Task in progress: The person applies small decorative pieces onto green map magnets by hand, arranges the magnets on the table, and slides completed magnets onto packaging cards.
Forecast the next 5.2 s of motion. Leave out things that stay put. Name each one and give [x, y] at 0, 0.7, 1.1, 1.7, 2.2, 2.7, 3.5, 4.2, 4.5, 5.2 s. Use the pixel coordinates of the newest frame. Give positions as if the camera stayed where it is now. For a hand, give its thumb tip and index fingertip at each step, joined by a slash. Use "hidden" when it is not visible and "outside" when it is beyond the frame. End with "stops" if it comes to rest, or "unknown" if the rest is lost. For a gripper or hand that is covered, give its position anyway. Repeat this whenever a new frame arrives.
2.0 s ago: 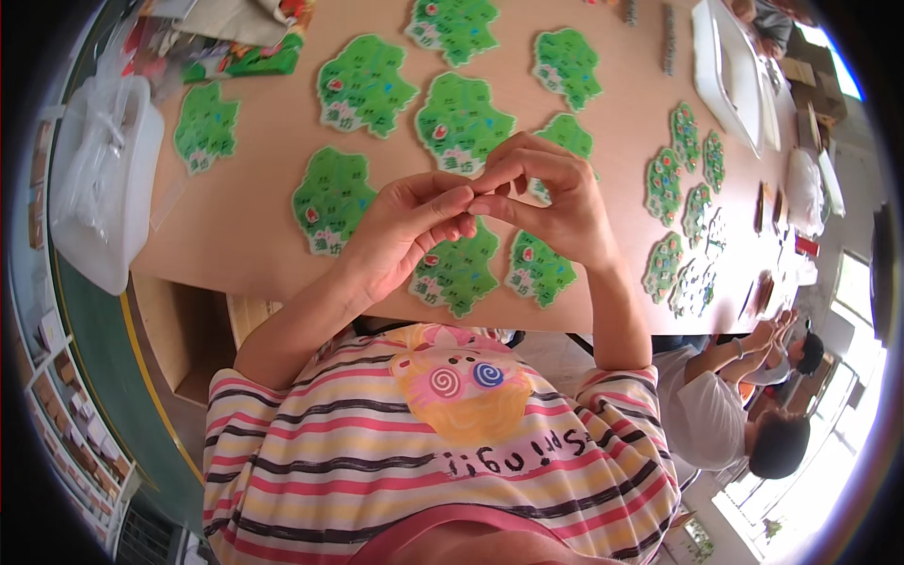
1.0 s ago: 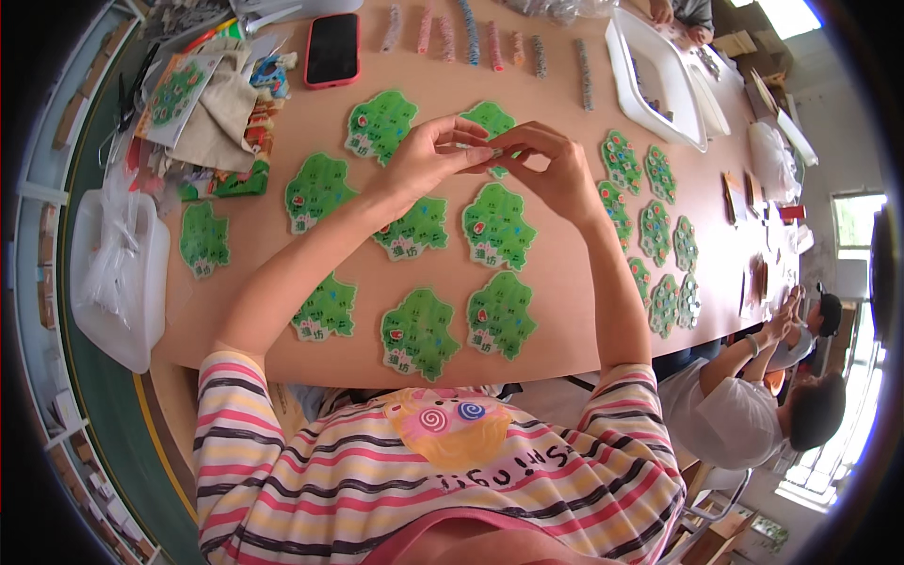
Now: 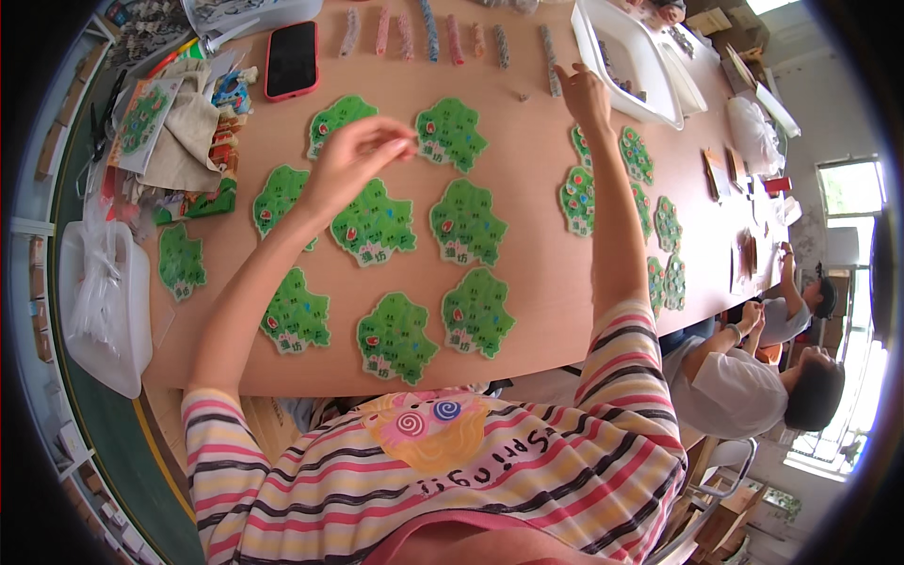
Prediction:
stack of small gray decorative pieces: [555, 82] [570, 77] [474, 81] [335, 165] [315, 165] [289, 124] [259, 169] [248, 188] [240, 181] [271, 191]
left hand: [402, 143]/[410, 137] [555, 79]/[579, 62] [472, 42]/[493, 46] [344, 127]/[369, 131] [320, 128]/[341, 122] [302, 88]/[315, 87] [263, 140]/[280, 136] [253, 150]/[272, 140] [244, 148]/[258, 137] [279, 164]/[291, 153]
right hand: [554, 70]/[573, 68] [565, 74]/[576, 86] [483, 36]/[498, 30] [419, 90]/[411, 89] [419, 92]/[422, 83] [333, 85]/[334, 81] [335, 96]/[341, 85] [268, 149]/[265, 139] [283, 157]/[280, 153] [290, 160]/[291, 148]

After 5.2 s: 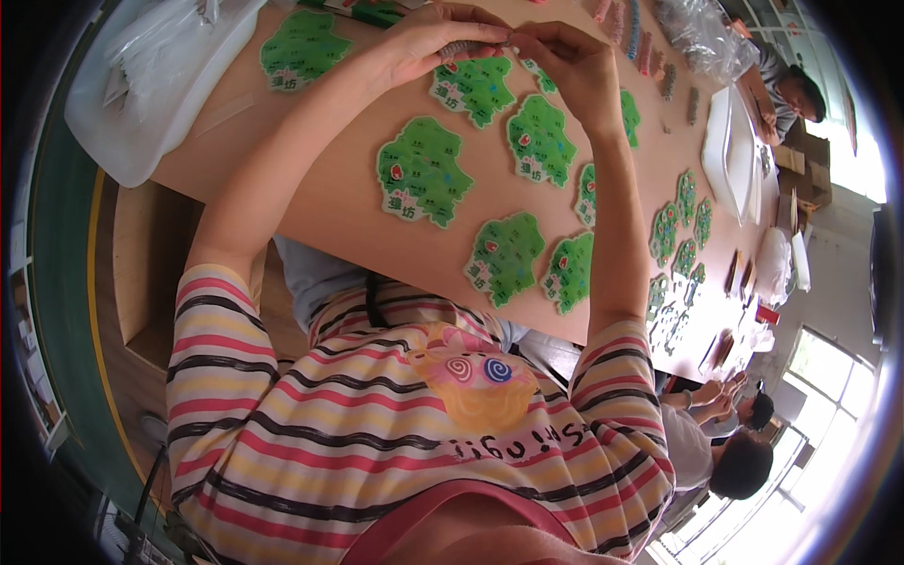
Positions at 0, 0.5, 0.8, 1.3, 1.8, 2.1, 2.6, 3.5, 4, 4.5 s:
stack of small gray decorative pieces: [463, 51] [465, 59] [480, 72] [421, 49] [496, 158] [503, 164] [501, 146] [497, 110] [484, 177] [489, 216]
small white and orange decorative piece: hidden hidden hidden hidden hidden hidden hidden hidden [545, 204] [531, 223]
left hand: [491, 34]/[499, 35] [499, 42]/[506, 41] [519, 55]/[523, 56] [448, 35]/[464, 36] [521, 144]/[532, 140] [533, 158]/[543, 152] [611, 225]/[611, 223] [517, 101]/[531, 110] [500, 159]/[520, 165] [501, 233]/[506, 210]
right hand: [520, 41]/[519, 32] [548, 107]/[551, 89] [538, 80]/[534, 64] [432, 135]/[424, 119] [532, 203]/[534, 184] [532, 224]/[536, 206] [610, 242]/[618, 227] [568, 219]/[565, 204] [554, 206]/[549, 188] [538, 232]/[535, 216]

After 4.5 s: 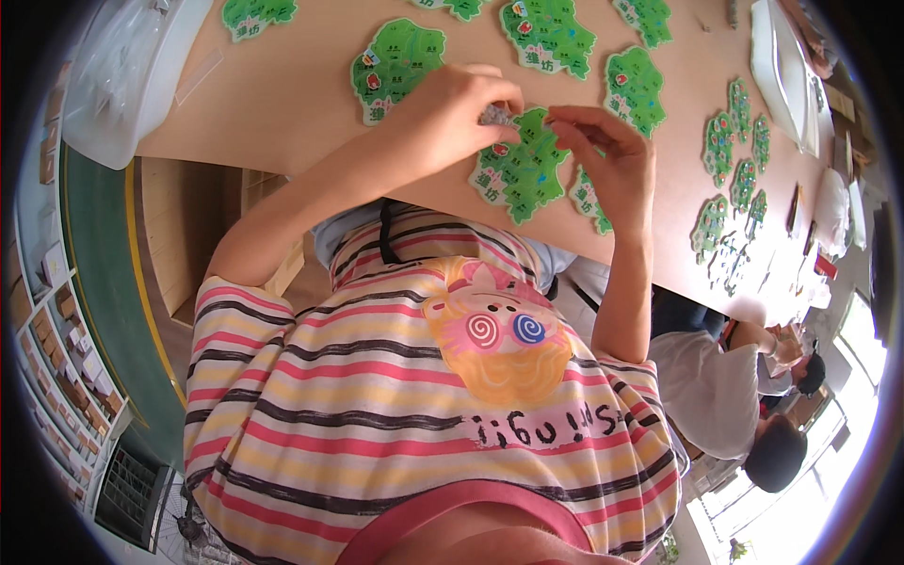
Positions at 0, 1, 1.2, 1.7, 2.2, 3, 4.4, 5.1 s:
stack of small gray decorative pieces: [496, 116] [613, 122] [661, 159] [646, 107] outside outside [697, 94] [758, 56]
small white and orange decorative piece: [548, 120] hidden hidden [517, 129] stops
left hand: [513, 134]/[515, 107] [596, 137]/[594, 134] [632, 129]/[637, 132] [567, 77]/[584, 73] outside [530, 36]/[540, 28] [615, 95]/[622, 85] [718, 35]/[708, 28]
right hand: [559, 131]/[554, 113] [596, 151]/[610, 126] [642, 160]/[653, 142] [621, 143]/[616, 130] outside [566, 52]/[559, 16] [625, 130]/[649, 78] [711, 48]/[712, 36]

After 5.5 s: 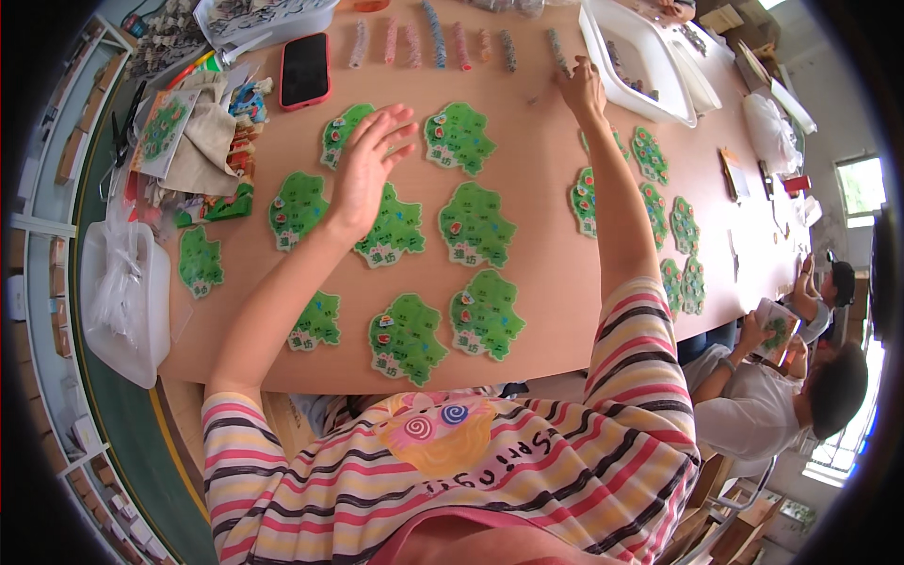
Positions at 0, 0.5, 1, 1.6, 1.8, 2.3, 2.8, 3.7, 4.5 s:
stack of small dark gray decorative pieces: [508, 51] [508, 51] [508, 51] [508, 51] [510, 59] [520, 82] [385, 121] hidden [285, 152]
tiny brownish decorative piece: [534, 102] [532, 97] [553, 76] hidden hidden hidden hidden hidden hidden
left hand: [382, 116]/[401, 106] [286, 148]/[316, 136] [250, 169]/[277, 151] [418, 98]/[433, 98] [470, 103]/[484, 103] [511, 94]/[518, 73] [382, 77]/[412, 78] [368, 109]/[382, 103] [301, 122]/[312, 115]
right hand: [557, 72]/[576, 59] [537, 92]/[531, 94] [549, 76]/[546, 72] [502, 59]/[519, 63] [513, 71]/[526, 76] [521, 96]/[531, 92] [422, 84]/[418, 66] [421, 100]/[413, 87] [362, 102]/[359, 90]

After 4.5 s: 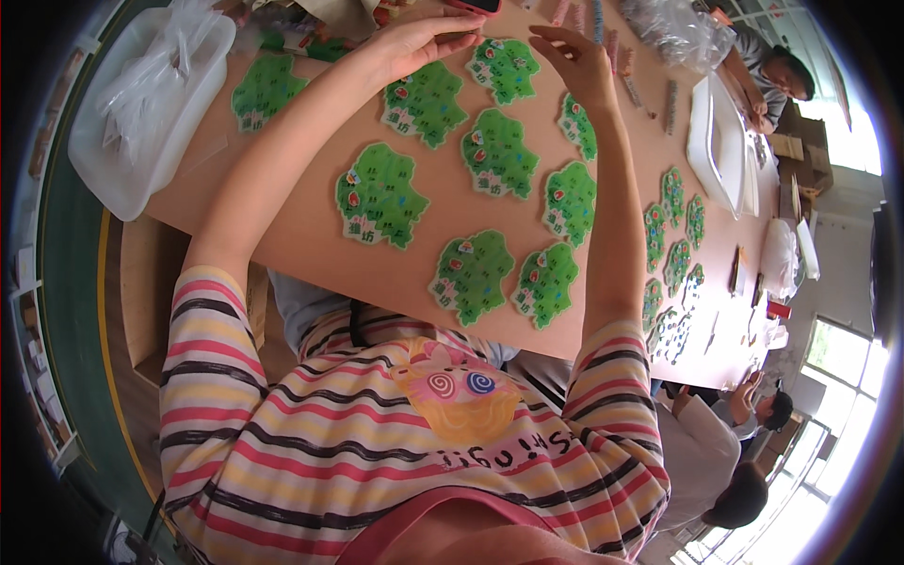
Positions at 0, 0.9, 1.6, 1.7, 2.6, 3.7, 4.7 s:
stack of small dark gray decorative pieces: [452, 37] [423, 42] [393, 42] [393, 51] hidden [618, 237] [462, 244]
left hand: [467, 22]/[476, 23] [426, 28]/[437, 30] [403, 32]/[411, 29] [408, 42]/[417, 40] [507, 107]/[516, 108] [610, 219]/[611, 219] [450, 241]/[464, 232]
right hand: [533, 44]/[532, 32] [472, 32]/[465, 26] [452, 78]/[449, 64] [447, 68]/[447, 53] [541, 144]/[545, 114] [604, 242]/[614, 222] [492, 278]/[495, 261]

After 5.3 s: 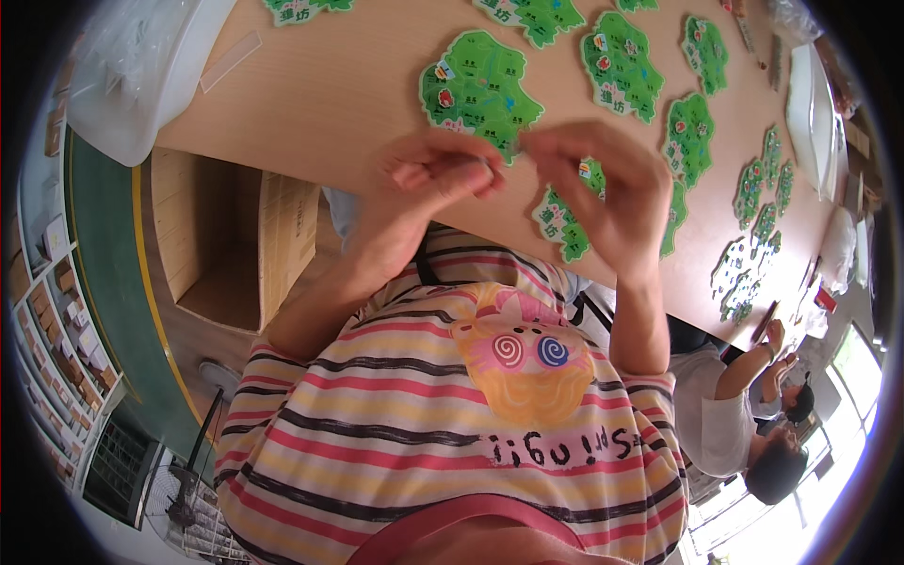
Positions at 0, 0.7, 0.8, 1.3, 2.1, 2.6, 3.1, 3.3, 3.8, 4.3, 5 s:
stack of small dark gray decorative pieces: [484, 167] [571, 186] [580, 165] [598, 120] [707, 36] [730, 21] [744, 24] [749, 26] [762, 30] stops
small gray and white kite piece: [520, 141] [498, 75] stops
left hand: [480, 182]/[489, 157] [551, 180]/[558, 158] [556, 167]/[565, 146] [573, 115]/[572, 93] [729, 120]/[727, 109] outside [723, 1]/[730, 2] [721, 3]/[735, 5] outside outside outside
right hand: [535, 163]/[526, 132] [584, 196]/[591, 165] [623, 166]/[627, 142] [630, 128]/[639, 107] [747, 122]/[754, 109] [738, 38]/[752, 33] [736, 22]/[739, 27] [744, 12]/[745, 16] [753, 58]/[756, 59] [735, 77]/[734, 66] [694, 78]/[723, 48]

